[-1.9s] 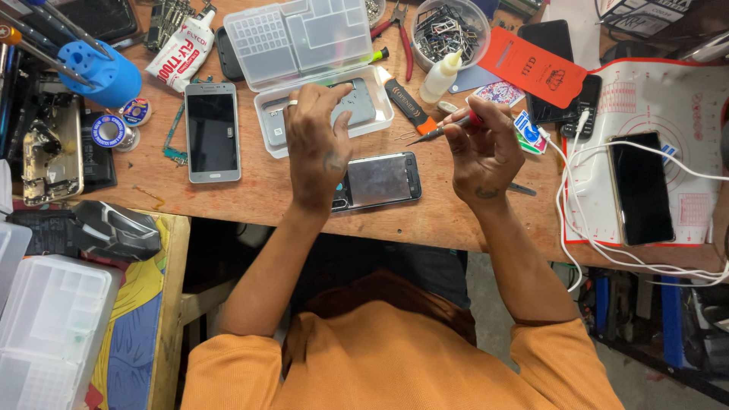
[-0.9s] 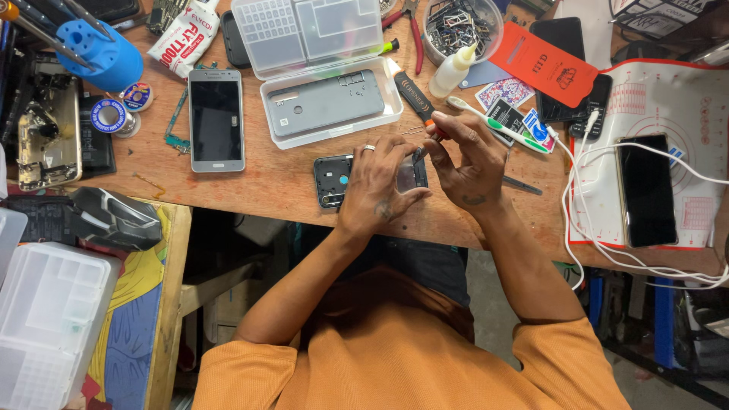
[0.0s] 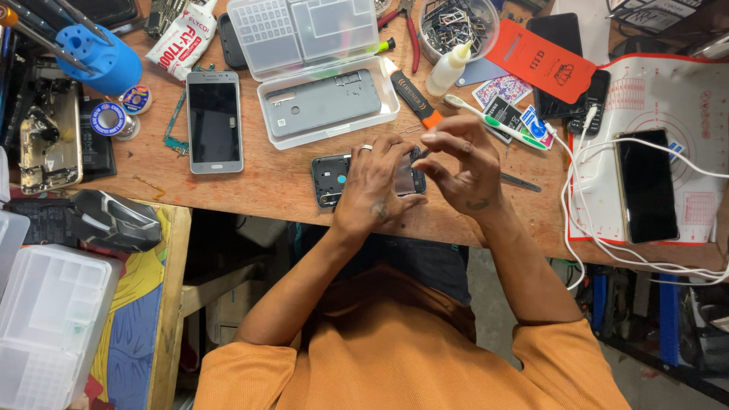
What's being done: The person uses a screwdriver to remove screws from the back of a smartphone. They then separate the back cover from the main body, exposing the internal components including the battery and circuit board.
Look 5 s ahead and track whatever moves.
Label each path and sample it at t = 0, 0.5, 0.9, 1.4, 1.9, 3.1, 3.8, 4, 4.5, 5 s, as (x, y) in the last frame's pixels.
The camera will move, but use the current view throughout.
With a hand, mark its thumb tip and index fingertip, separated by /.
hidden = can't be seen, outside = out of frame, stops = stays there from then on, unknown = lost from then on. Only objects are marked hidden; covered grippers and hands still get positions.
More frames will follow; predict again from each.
red-handled precision screwdriver: (431, 147) (429, 143) (432, 142) (433, 142) (434, 144) (430, 146) (434, 145) (436, 145) (448, 140) (454, 141)
left hand: (422, 205)/(413, 145) (419, 204)/(415, 146) (421, 205)/(415, 148) (420, 204)/(415, 149) (420, 204)/(413, 149) (414, 181)/(412, 154) (414, 179)/(412, 154) (415, 179)/(411, 154) (414, 170)/(409, 167) (402, 172)/(408, 162)
right hand: (417, 166)/(424, 136) (429, 153)/(431, 127) (423, 160)/(435, 125) (428, 154)/(437, 122) (427, 150)/(434, 121) (425, 159)/(432, 132) (434, 152)/(440, 123) (421, 151)/(432, 125) (445, 143)/(461, 114) (452, 143)/(468, 114)

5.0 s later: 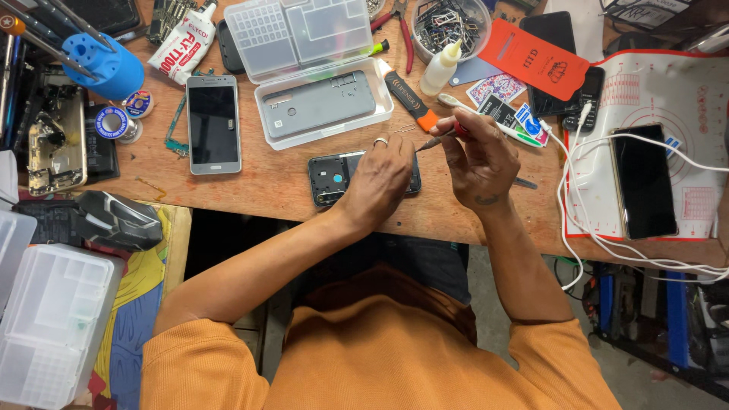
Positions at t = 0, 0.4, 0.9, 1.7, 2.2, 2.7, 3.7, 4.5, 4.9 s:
red-handled precision screwdriver: (444, 137) (445, 135) (445, 136) (424, 152) (425, 153) (416, 157) (419, 155) (423, 148) (426, 147)
left hand: (396, 169)/(402, 160) (381, 137)/(381, 137) (371, 117)/(375, 113) (407, 197)/(404, 155) (407, 197)/(404, 154) (408, 195)/(404, 153) (418, 193)/(409, 153) (414, 186)/(404, 159) (412, 185)/(404, 160)
right hand: (443, 139)/(456, 110) (448, 136)/(461, 108) (444, 138)/(458, 109) (421, 157)/(427, 131) (418, 153)/(428, 130) (409, 174)/(411, 143) (412, 169)/(420, 145) (425, 150)/(427, 123) (427, 149)/(437, 121)

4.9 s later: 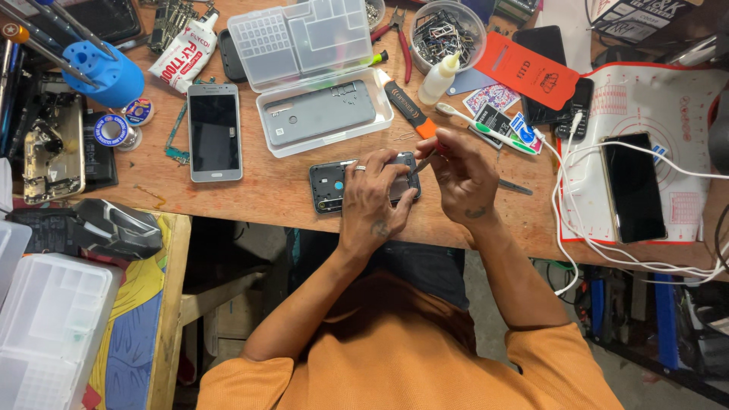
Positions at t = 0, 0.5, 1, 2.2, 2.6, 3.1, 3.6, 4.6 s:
red-handled precision screwdriver: (429, 157) (447, 153) (453, 150) (419, 170) (420, 183) (432, 179) stops
left hand: (415, 194)/(407, 169) (411, 185)/(408, 181) (358, 109)/(357, 105) (400, 200)/(411, 167) (402, 200)/(413, 169) (401, 200)/(412, 170) (408, 197)/(411, 181) (404, 198)/(410, 185)
right hand: (430, 159)/(440, 131) (450, 153)/(463, 126) (458, 151)/(469, 125) (420, 179)/(427, 155) (413, 193)/(424, 178) (424, 182)/(433, 163) (422, 188)/(433, 166) (424, 196)/(435, 169)

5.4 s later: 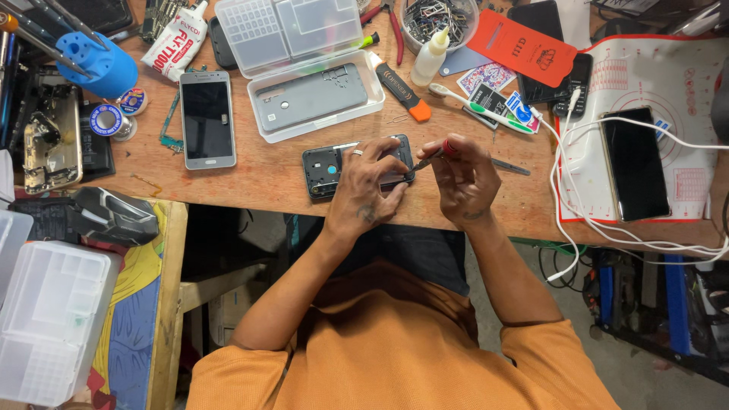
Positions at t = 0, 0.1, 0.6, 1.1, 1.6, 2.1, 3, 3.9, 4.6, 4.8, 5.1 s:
red-handled precision screwdriver: (435, 155) (437, 154) (448, 153) (435, 160) (431, 161) (430, 161) (434, 159) (436, 162) (446, 156) stops
left hand: (404, 186)/(404, 172) (407, 185)/(404, 175) (408, 182)/(403, 177) (394, 172)/(393, 171) (395, 181)/(397, 171) (393, 187)/(398, 174) (465, 336)/(483, 355) (401, 191)/(404, 173) (401, 187)/(400, 180) (395, 185)/(397, 177) (402, 175)/(401, 172)
right hand: (433, 161)/(448, 140) (437, 158)/(452, 138) (449, 156)/(467, 136) (433, 167)/(447, 145) (431, 168)/(444, 146) (429, 168)/(442, 147) (427, 166)/(443, 145) (425, 168)/(447, 141) (435, 162)/(463, 137) stops

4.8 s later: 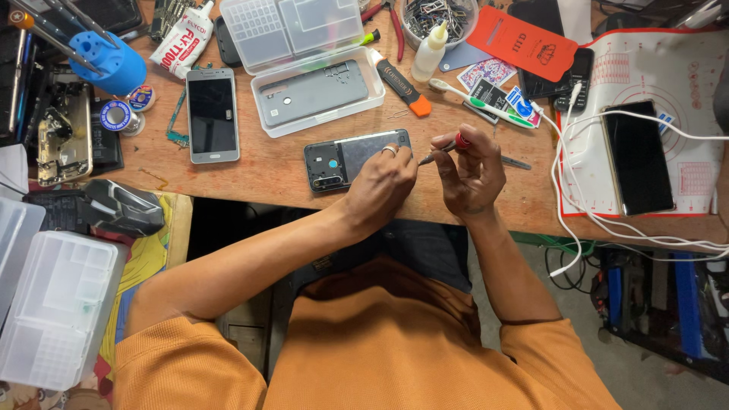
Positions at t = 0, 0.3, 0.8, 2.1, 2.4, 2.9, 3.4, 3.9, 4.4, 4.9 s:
right hand: (435, 156)/(462, 128) (439, 154)/(466, 128) (434, 155)/(462, 129) (436, 154)/(462, 127) (435, 153)/(461, 126) (436, 153)/(461, 127) (435, 153)/(461, 126) (435, 151)/(462, 125) (432, 155)/(456, 129) (445, 154)/(476, 135)

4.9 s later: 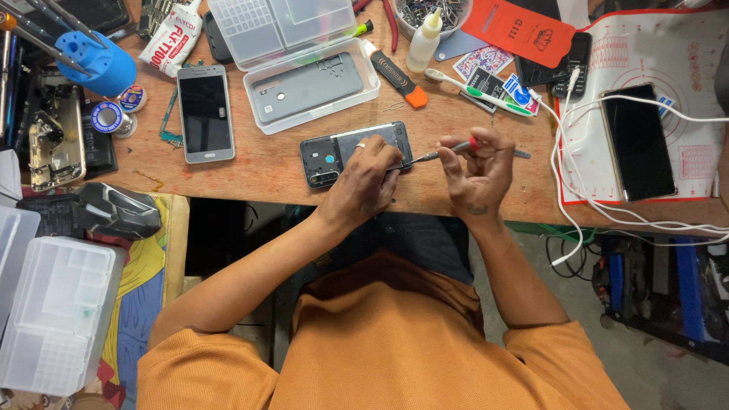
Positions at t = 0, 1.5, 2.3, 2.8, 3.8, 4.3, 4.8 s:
black smartphone without back cover: (355, 155) (358, 156) (356, 157) (357, 156) (360, 157) (353, 166) (379, 142)
red-handled precision screwdriver: (449, 150) (454, 151) (460, 128) (455, 131) (453, 139) (462, 136) hidden
left hand: (397, 170)/(398, 161) (402, 169)/(398, 166) (350, 68)/(352, 70) (406, 170)/(413, 157) (395, 160)/(409, 138) (323, 153)/(323, 146) (302, 160)/(302, 141)
right hand: (442, 150)/(474, 129) (454, 138)/(454, 136) (463, 122)/(471, 115) (452, 129)/(461, 125) (439, 144)/(449, 129) (386, 190)/(369, 138) (424, 137)/(416, 127)

